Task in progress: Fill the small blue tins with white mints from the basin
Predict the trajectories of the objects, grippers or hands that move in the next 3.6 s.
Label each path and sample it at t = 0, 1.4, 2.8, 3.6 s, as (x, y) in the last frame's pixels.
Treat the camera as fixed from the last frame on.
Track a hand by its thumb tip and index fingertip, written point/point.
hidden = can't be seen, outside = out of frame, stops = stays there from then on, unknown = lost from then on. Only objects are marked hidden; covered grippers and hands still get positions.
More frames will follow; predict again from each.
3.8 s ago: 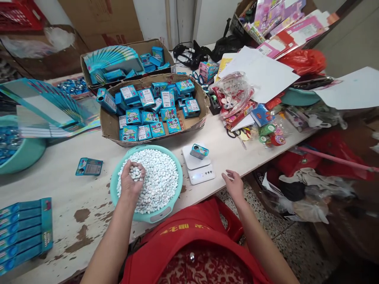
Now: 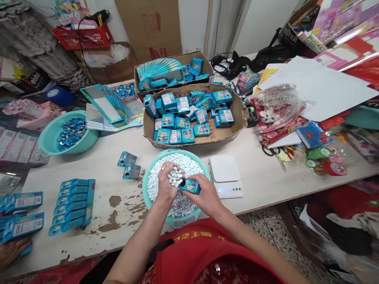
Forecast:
small blue tin: (189, 186) (190, 180) (202, 181) (186, 183)
left hand: (172, 164)/(172, 167) (177, 157)/(177, 161) (179, 164)/(177, 170) (171, 157)/(171, 165)
right hand: (186, 190)/(188, 180) (183, 183)/(185, 173) (197, 185)/(200, 175) (181, 186)/(181, 176)

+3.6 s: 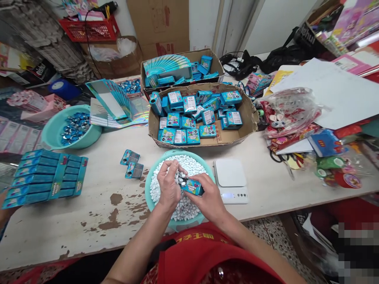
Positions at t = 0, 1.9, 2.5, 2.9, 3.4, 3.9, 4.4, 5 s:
small blue tin: (192, 187) (331, 151) (194, 188) (191, 185) (205, 184) (236, 170) stops
small blue tin: (208, 132) (208, 132) (208, 132) (208, 132) (208, 132) (208, 132) (209, 129) (213, 138)
left hand: (178, 159)/(178, 167) (176, 161)/(175, 168) (175, 162)/(181, 174) (174, 162)/(177, 171) (163, 158)/(164, 161) (181, 169)/(183, 167) (207, 138)/(207, 125) (210, 148)/(207, 131)
right hand: (186, 189)/(187, 179) (312, 151)/(329, 146) (188, 192)/(190, 181) (185, 189)/(187, 177) (200, 190)/(204, 177) (231, 170)/(237, 165) (255, 186)/(260, 183) (259, 185)/(259, 182)

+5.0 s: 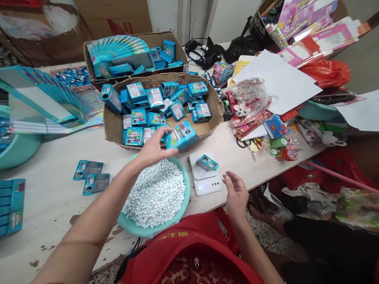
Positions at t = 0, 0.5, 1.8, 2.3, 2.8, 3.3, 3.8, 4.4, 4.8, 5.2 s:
small blue tin: (207, 163) (207, 163) (170, 187) (169, 184) (208, 164) stops
small blue tin: (180, 137) (192, 197) (231, 166) stops
left hand: (177, 149)/(174, 131) (185, 215)/(185, 191) (132, 165)/(146, 179) (131, 164)/(141, 172) (148, 175)/(148, 173) (150, 171)/(149, 169) (160, 169)/(159, 167) (200, 163)/(202, 151) (193, 155)/(193, 153) (155, 178)/(157, 179)
right hand: (226, 177)/(227, 173) (206, 196)/(202, 187) (168, 191)/(166, 179) (167, 190)/(167, 179) (207, 165)/(210, 160) (233, 179)/(236, 174) (230, 185)/(232, 182) (230, 190)/(230, 188) (230, 193)/(230, 189) (222, 181)/(222, 178)

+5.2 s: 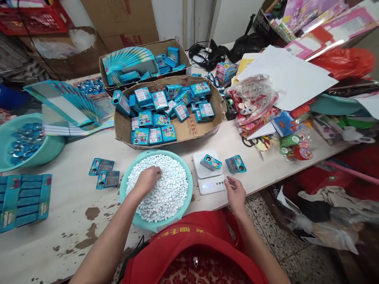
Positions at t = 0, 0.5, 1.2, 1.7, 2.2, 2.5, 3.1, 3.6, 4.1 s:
small blue tin: (211, 163) (211, 163) (213, 164) (64, 188) (87, 188) (86, 191) stops
small blue tin: (236, 165) (236, 165) (236, 165) (236, 165) (236, 165) (236, 165) (222, 166) (167, 186) (160, 189)
left hand: (159, 175)/(161, 176) (192, 163)/(196, 165) (209, 165)/(213, 160) (76, 187)/(54, 186) (86, 188)/(75, 188) (136, 183)/(133, 174) (157, 172)/(156, 174) (136, 169)/(139, 171) (136, 166)/(139, 173)
right hand: (226, 179)/(226, 177) (225, 179)/(225, 176) (229, 183)/(229, 181) (233, 169)/(254, 167) (251, 167)/(260, 156) (246, 163)/(232, 159) (221, 168)/(228, 161) (165, 192)/(168, 182) (158, 193)/(159, 183)

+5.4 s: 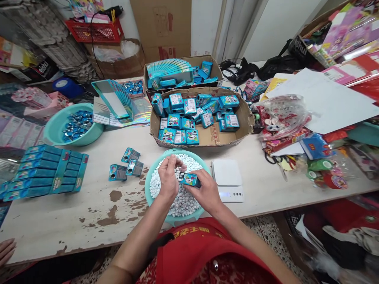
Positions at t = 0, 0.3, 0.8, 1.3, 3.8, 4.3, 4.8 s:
small blue tin: (189, 180) (190, 180) (189, 180) (192, 177) (210, 183) (208, 182) (206, 182)
right hand: (185, 185)/(188, 176) (186, 185)/(189, 176) (185, 184)/(190, 175) (187, 183)/(192, 173) (201, 193)/(208, 177) unknown

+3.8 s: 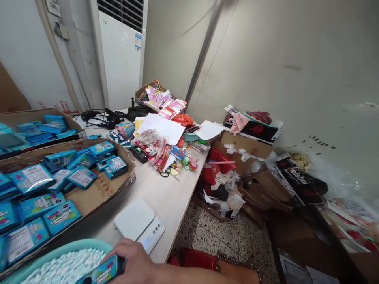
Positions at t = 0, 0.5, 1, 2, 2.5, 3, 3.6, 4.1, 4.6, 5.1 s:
small blue tin: (104, 272) (100, 275) (96, 278) outside outside outside (106, 255) (135, 214) (136, 218) (136, 218)

